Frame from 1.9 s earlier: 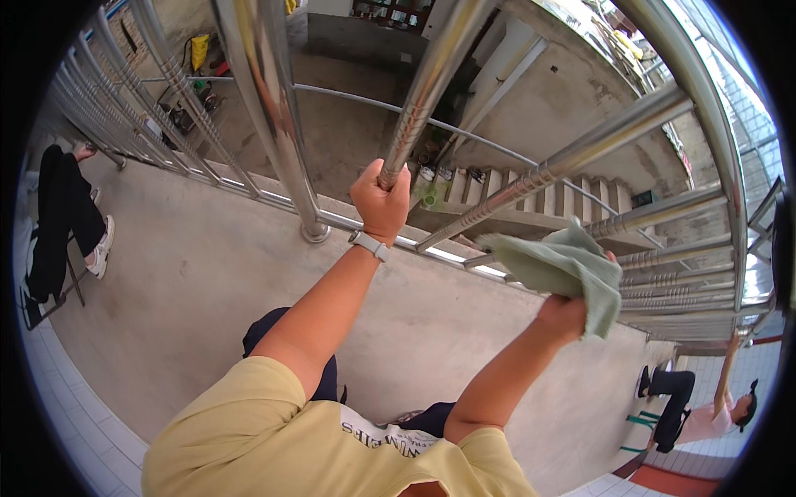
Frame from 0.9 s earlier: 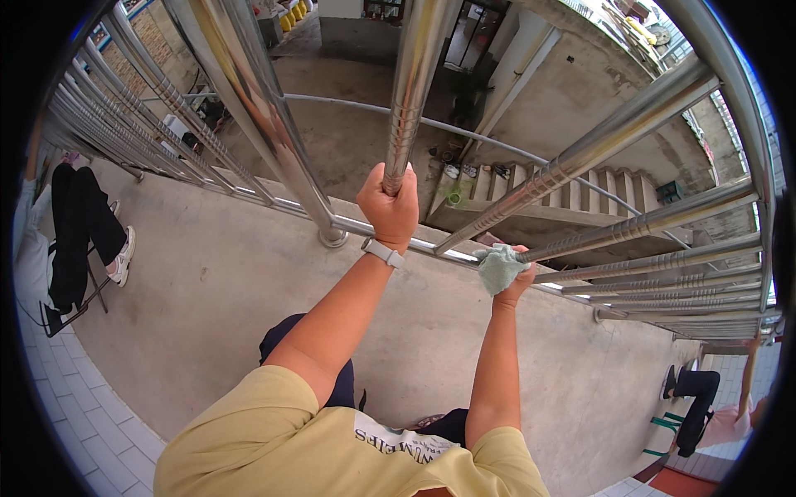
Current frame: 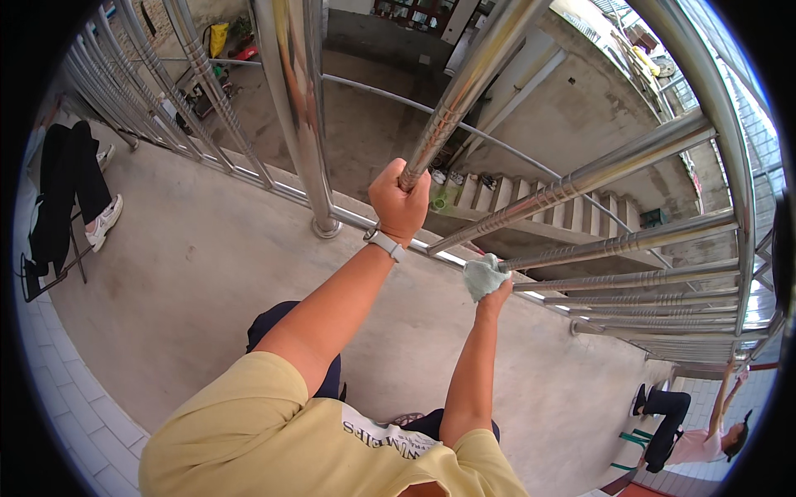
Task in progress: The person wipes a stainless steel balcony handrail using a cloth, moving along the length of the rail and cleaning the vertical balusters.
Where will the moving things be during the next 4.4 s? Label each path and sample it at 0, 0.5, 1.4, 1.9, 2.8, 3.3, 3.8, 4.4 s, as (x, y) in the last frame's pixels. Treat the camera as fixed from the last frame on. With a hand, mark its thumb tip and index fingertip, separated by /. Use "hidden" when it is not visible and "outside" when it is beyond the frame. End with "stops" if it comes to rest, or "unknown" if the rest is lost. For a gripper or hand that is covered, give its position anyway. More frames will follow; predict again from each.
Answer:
light green cloth: (484, 276) (562, 285) (465, 276) (477, 274) (461, 273) (492, 272) (509, 260) (433, 232)
left hand: (424, 166)/(409, 184) (422, 167)/(409, 183) (412, 159)/(407, 180) (407, 157)/(401, 180) stops
right hand: (492, 261)/(494, 257) (569, 268)/(584, 257) (494, 262)/(484, 258) (489, 252)/(489, 251) (470, 258)/(480, 254) (503, 255)/(523, 264) (533, 256)/(541, 247) (435, 237)/(454, 221)

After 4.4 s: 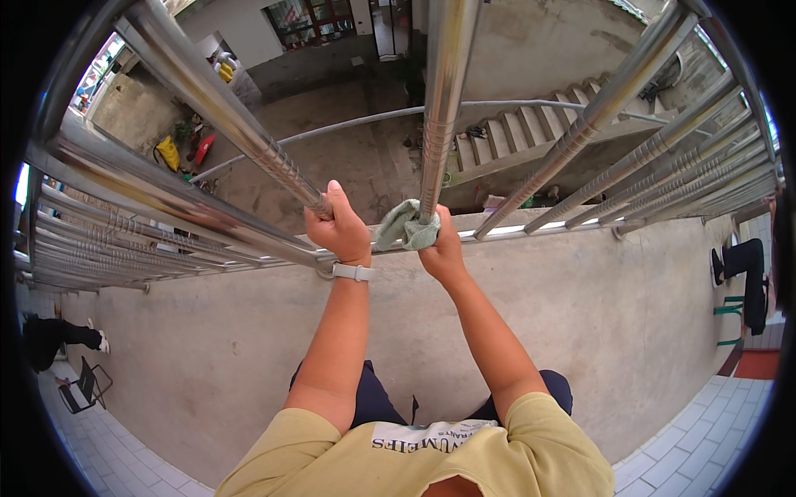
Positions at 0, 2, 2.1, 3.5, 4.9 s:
light green cloth: (409, 226) (441, 287) (436, 297) (382, 253) (362, 220)
left hand: (332, 180)/(339, 204) (347, 186)/(343, 197) (349, 189)/(343, 197) (337, 235)/(348, 220) (354, 203)/(345, 196)
right hand: (415, 229)/(423, 204) (436, 283)/(432, 267) (437, 290)/(433, 276) (439, 313)/(441, 280) (437, 338)/(440, 330)

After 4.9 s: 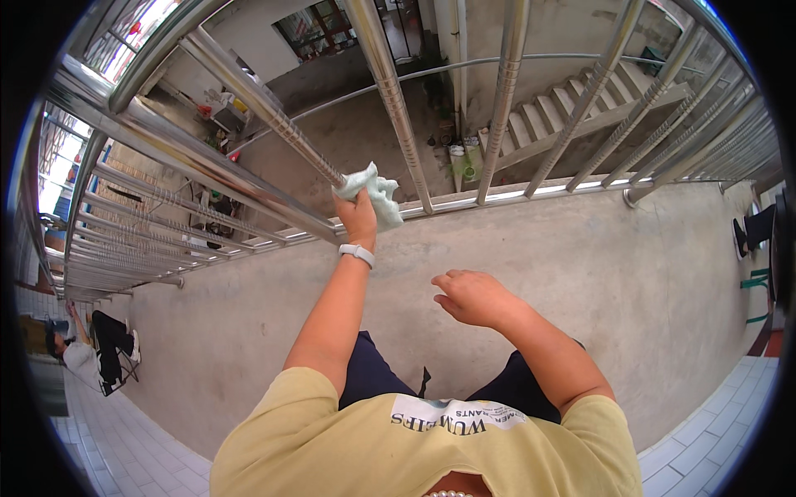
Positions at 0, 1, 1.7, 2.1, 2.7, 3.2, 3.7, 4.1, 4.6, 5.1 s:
light green cloth: (371, 193) (336, 161) (355, 185) (361, 191) (355, 175) (366, 194) (363, 204) (468, 229) (464, 222) (506, 183)
left hand: (362, 179)/(355, 173) (320, 151)/(311, 137) (346, 170)/(345, 165) (356, 177)/(352, 173) (344, 162)/(340, 154) (370, 178)/(362, 178) (360, 196)/(348, 190) (460, 230)/(465, 223) (365, 173)/(368, 169) (346, 152)/(351, 162)
right hand: (441, 295)/(445, 288) (445, 299)/(451, 292) (441, 299)/(446, 292) (438, 301)/(444, 293) (447, 304)/(449, 290) (446, 301)/(452, 293) (449, 293)/(446, 271) (460, 264)/(463, 219) (478, 232)/(479, 215) (517, 183)/(514, 179)

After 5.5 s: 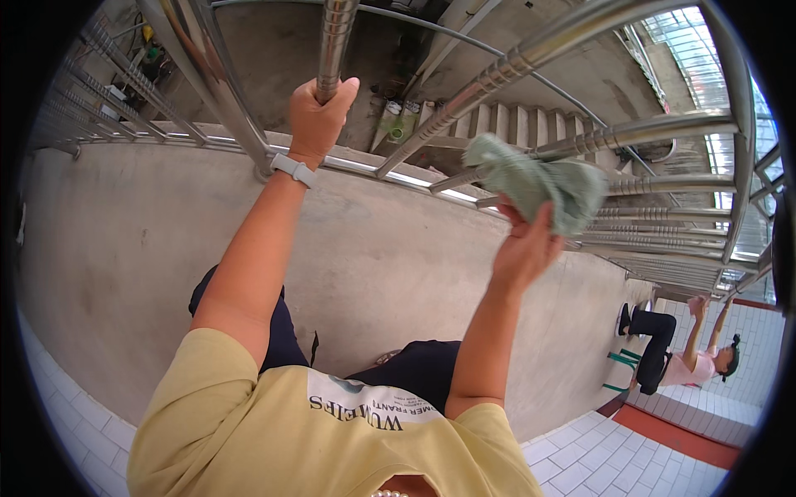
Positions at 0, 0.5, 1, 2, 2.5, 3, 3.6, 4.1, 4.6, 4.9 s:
light green cloth: (537, 184) (465, 171) (426, 194) (613, 187) (518, 197) (491, 212) (616, 217) (521, 164) (501, 181) (415, 229)
left hand: (353, 78)/(337, 105) (347, 76)/(334, 103) (347, 78)/(327, 107) (346, 80)/(330, 107) (344, 79)/(329, 104) (343, 77)/(325, 105) (350, 80)/(338, 103) (356, 77)/(340, 103) (368, 76)/(352, 97) (357, 78)/(344, 96)
right hand: (553, 200)/(552, 182) (466, 162)/(464, 163) (427, 192)/(431, 189) (608, 168)/(633, 179) (509, 184)/(525, 184) (478, 196)/(494, 197) (611, 201)/(626, 208) (512, 147)/(518, 145) (482, 170)/(483, 168) (416, 219)/(417, 217)

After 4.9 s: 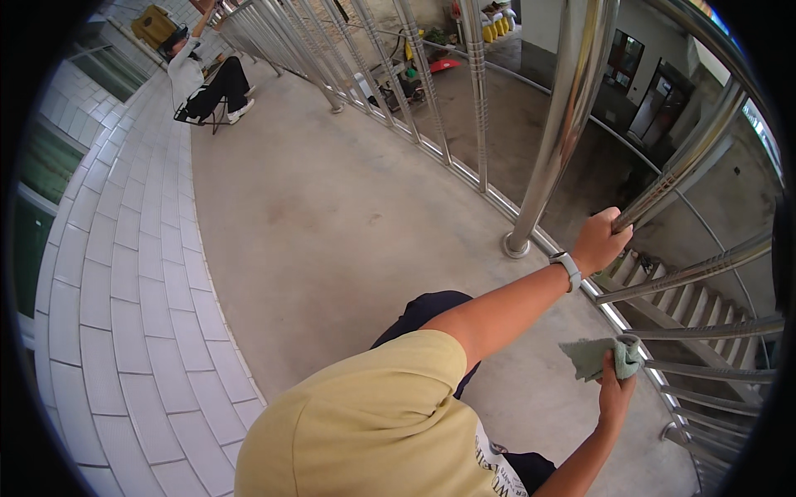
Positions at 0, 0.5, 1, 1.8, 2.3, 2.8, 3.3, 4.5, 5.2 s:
light green cloth: (604, 357) (602, 362) (595, 361) (588, 361) (581, 363) (578, 362) (575, 365) (623, 363) (587, 333)
left hand: (629, 223)/(616, 231) (626, 226)/(613, 234) (627, 239)/(618, 246) (625, 233)/(619, 239) (621, 224)/(616, 233) (619, 223)/(615, 232) (620, 233)/(615, 243) (594, 342)/(590, 344) (598, 339)/(604, 342)
right hand: (610, 349)/(610, 349) (594, 362)/(602, 352) (582, 366)/(588, 353) (576, 371)/(589, 362) (572, 376)/(585, 373) (571, 378)/(584, 376) (569, 379)/(581, 376) (627, 359)/(654, 352) (576, 367)/(598, 341)

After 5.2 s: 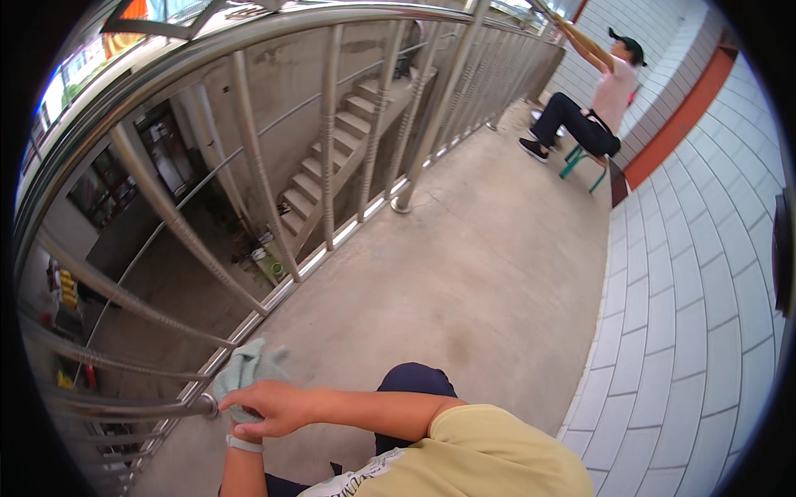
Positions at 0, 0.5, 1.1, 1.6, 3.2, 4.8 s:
light green cloth: (249, 375) (189, 378) (155, 363) (165, 373) (155, 373) (158, 369)
left hand: (252, 364)/(260, 351) (209, 389)/(201, 370) (157, 369)/(147, 358) (178, 375)/(171, 364) (151, 353)/(147, 350) (155, 357)/(156, 347)
right hand: (245, 426)/(224, 401) (240, 408)/(215, 368) (244, 406)/(223, 377) (249, 410)/(238, 399) (252, 401)/(245, 397) (251, 409)/(255, 407)

